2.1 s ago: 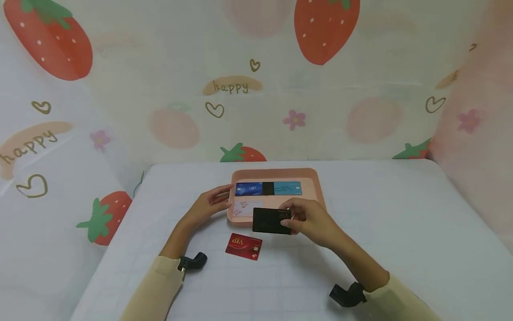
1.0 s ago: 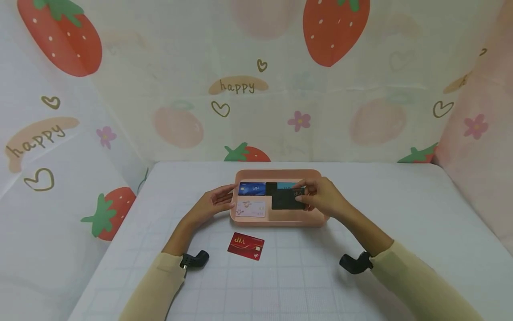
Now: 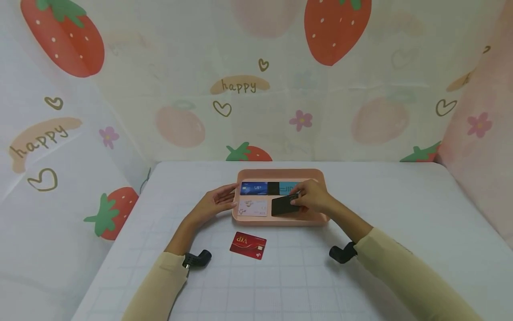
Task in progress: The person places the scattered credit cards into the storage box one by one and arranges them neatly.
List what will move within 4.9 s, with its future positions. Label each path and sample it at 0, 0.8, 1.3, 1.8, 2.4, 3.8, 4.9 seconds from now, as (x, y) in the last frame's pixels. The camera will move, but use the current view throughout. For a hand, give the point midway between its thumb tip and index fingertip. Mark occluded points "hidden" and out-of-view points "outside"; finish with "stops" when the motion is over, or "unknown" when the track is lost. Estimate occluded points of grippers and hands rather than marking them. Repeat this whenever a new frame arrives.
right hand: (285, 197) (282, 199) (283, 199) (283, 199) (284, 198) (279, 198) (261, 220)

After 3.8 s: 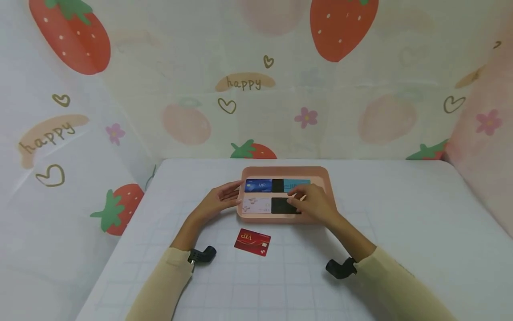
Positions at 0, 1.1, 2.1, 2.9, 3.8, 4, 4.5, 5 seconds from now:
right hand: (283, 195) (265, 218) (258, 236) (261, 241) (260, 239) (260, 239) (258, 238) (257, 235)

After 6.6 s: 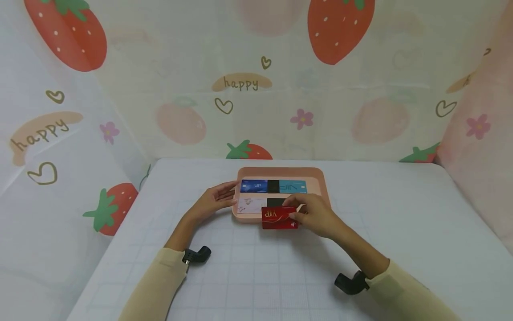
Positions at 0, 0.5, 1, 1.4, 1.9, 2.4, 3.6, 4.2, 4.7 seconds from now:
red VIP card: (280, 218) (291, 210) (301, 204) (302, 203) (300, 204) (299, 205) stops
right hand: (281, 208) (292, 200) (302, 194) (303, 193) (299, 194) (299, 195) (300, 196) (294, 201) (295, 203)

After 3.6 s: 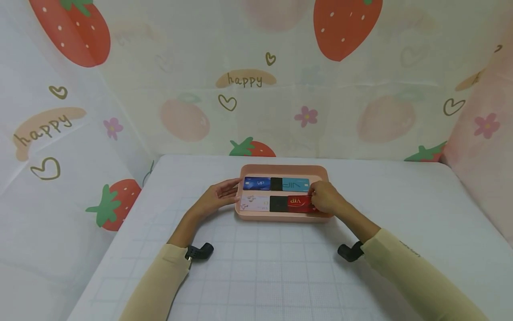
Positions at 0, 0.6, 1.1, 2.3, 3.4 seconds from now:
left hand: (239, 187) (239, 187) (239, 187) (239, 183) (205, 153)
right hand: (303, 195) (298, 200) (298, 201) (300, 194) (336, 158)

